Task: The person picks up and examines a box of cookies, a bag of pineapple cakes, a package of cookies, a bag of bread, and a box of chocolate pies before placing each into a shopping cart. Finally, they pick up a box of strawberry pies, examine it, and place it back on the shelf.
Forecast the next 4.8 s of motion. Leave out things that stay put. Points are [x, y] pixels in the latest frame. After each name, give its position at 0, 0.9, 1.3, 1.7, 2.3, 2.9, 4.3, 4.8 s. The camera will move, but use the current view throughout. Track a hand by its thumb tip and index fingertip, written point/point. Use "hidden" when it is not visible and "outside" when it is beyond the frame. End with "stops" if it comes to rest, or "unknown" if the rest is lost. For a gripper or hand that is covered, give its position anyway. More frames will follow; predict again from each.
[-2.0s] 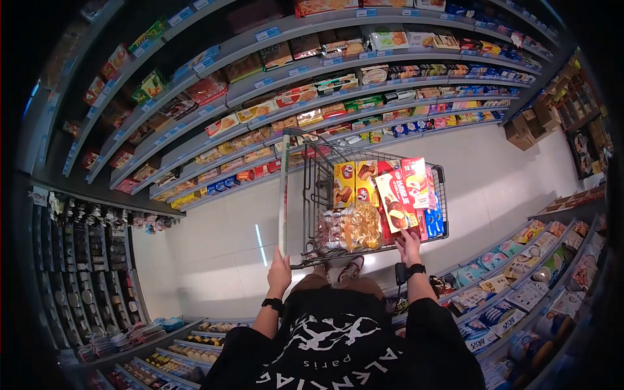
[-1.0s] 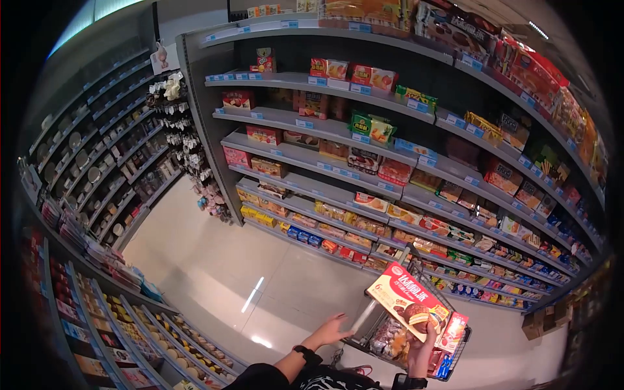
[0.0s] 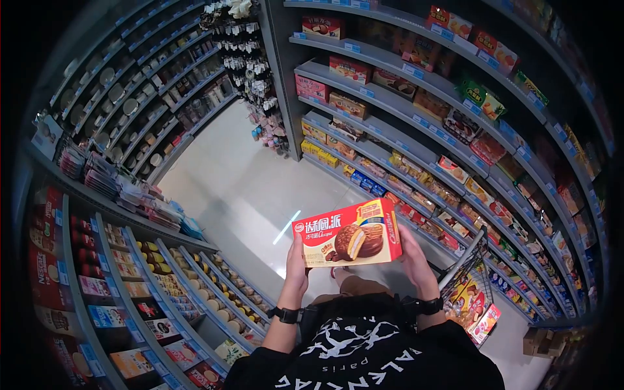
red and cream chocolate pie box: [347, 234] [340, 137] [374, 131] [395, 110] [395, 85] [378, 99] [377, 103] [386, 84]
left hand: [299, 235]/[314, 231] [326, 142]/[334, 145] [338, 129]/[336, 127] [369, 116]/[364, 95] [365, 95]/[361, 81] [335, 92]/[348, 97] [354, 93]/[347, 89] [372, 76]/[368, 73]
right hand: [406, 240]/[391, 224] [377, 142]/[377, 135] [405, 129]/[418, 120] [412, 125]/[425, 104] [424, 97]/[436, 85] [426, 95]/[408, 98] [400, 112]/[406, 111] [403, 97]/[408, 96]

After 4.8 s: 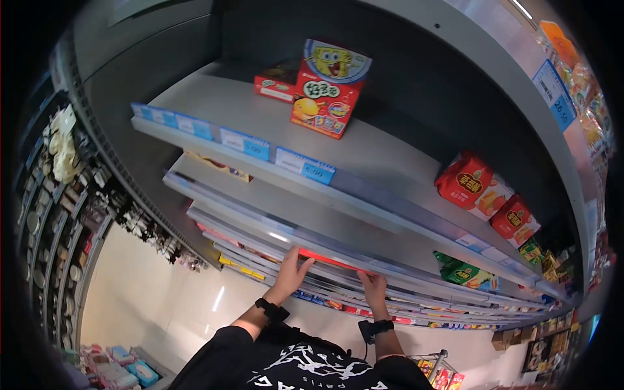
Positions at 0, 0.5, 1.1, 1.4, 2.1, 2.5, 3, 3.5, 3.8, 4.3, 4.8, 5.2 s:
metal shopping cart: [436, 372] [436, 372] [436, 372] [436, 372] [428, 386] [433, 377] stops
red and cream chocolate pie box: [333, 260] hidden hidden hidden hidden hidden hidden hidden hidden [338, 246] stops
left hand: [314, 261]/[305, 246] [317, 263]/[312, 254] [338, 267]/[337, 256] [378, 330]/[382, 321] outside outside/[437, 388] outside outside outside outside outside outside
right hand: [359, 274]/[365, 267] [354, 272]/[359, 269] [410, 372]/[419, 368] outside outside outside outside outside outside outside outside outside

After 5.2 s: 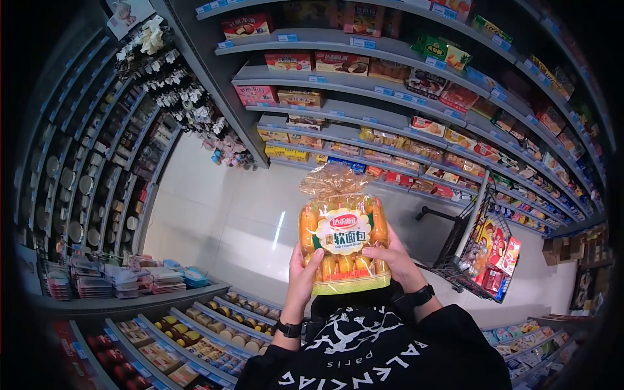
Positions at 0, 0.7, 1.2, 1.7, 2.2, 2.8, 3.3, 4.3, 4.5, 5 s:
yellow soft bread bag with green base: [344, 239] [337, 180] [326, 166] [335, 167] [326, 147] [316, 129] [319, 144] [318, 178] [320, 186] [329, 203]
left hand: [321, 249]/[317, 237] [332, 172]/[319, 165] [348, 155]/[329, 150] [311, 142]/[321, 142] [306, 124]/[303, 122] [311, 118]/[305, 115] [298, 125]/[303, 127] [302, 162]/[297, 158] [308, 169]/[303, 167] [316, 188]/[315, 183]
right hand: [364, 251]/[368, 215] [370, 160]/[369, 142] [367, 148]/[354, 133] [368, 129]/[359, 126] [330, 120]/[335, 113] [309, 121]/[317, 108] [329, 111]/[335, 111] [326, 229]/[342, 223] [329, 231]/[347, 226] [334, 234]/[345, 234]

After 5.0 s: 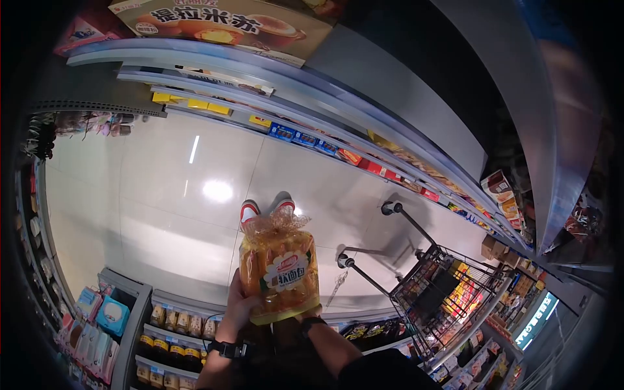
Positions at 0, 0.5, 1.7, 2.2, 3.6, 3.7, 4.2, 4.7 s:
yellow soft bread bag with green base: [279, 271] [288, 255] [422, 200] [443, 145] [399, 111] [395, 112] [396, 111] [402, 94]
left hand: [263, 299]/[255, 267] [283, 282]/[267, 254] [390, 256]/[387, 196] [452, 113]/[450, 77] [383, 72]/[386, 72] [381, 65]/[381, 69] [378, 72]/[378, 63] [213, 350]/[204, 325]
right hand: [283, 299]/[297, 285] [279, 297]/[301, 284] [285, 309]/[311, 291] [286, 307]/[322, 293] [424, 122]/[432, 117] [423, 127]/[433, 120] [428, 141]/[436, 130] [445, 185]/[468, 158]

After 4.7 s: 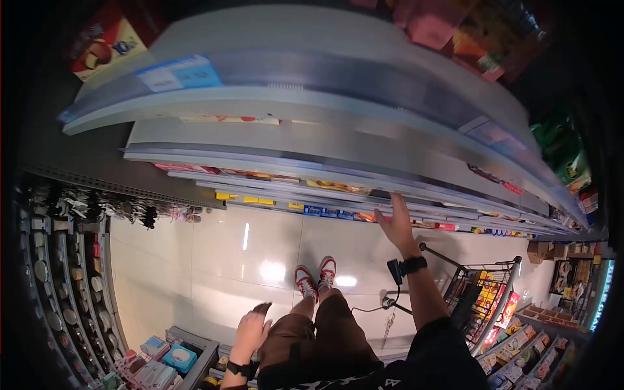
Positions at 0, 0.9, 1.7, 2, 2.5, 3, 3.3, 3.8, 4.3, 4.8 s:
orange bag of pies: hidden hidden [497, 337] [497, 337] [504, 325] [491, 327] [514, 333] outside outside outside
left hand: [272, 321]/[268, 304] [289, 356]/[277, 336] [466, 370]/[470, 356] [486, 357]/[491, 344] [497, 324]/[500, 307] [486, 370]/[487, 358] [478, 386]/[481, 375] outside outside outside
right hand: [377, 212]/[386, 194] [462, 353]/[481, 346] [475, 346]/[479, 341] [479, 333]/[483, 330] [503, 329]/[514, 326] [495, 333]/[497, 327] [518, 340]/[520, 335] outside outside outside

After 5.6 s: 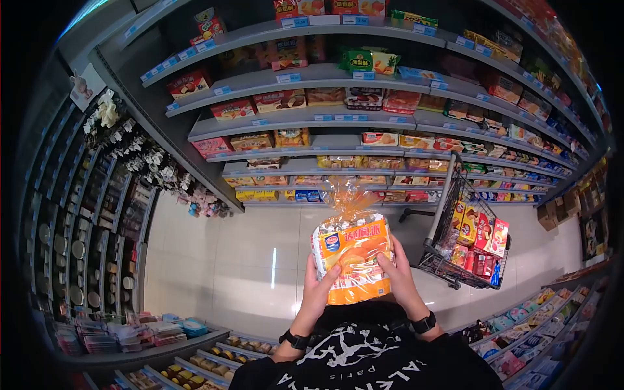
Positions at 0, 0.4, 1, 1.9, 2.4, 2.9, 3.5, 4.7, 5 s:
orange bag of pies: [354, 259] [344, 264] [344, 268] [341, 270] [347, 264] [373, 230] [383, 223] [341, 156] [343, 119]
left hand: [338, 267]/[328, 250] [325, 269]/[317, 253] [315, 271]/[316, 259] [303, 271]/[310, 260] [311, 262]/[320, 253] [358, 236]/[338, 222] [366, 224]/[362, 221] [331, 154]/[314, 141] [327, 124]/[319, 110]
right hand: [378, 256]/[385, 233] [368, 260]/[373, 238] unknown

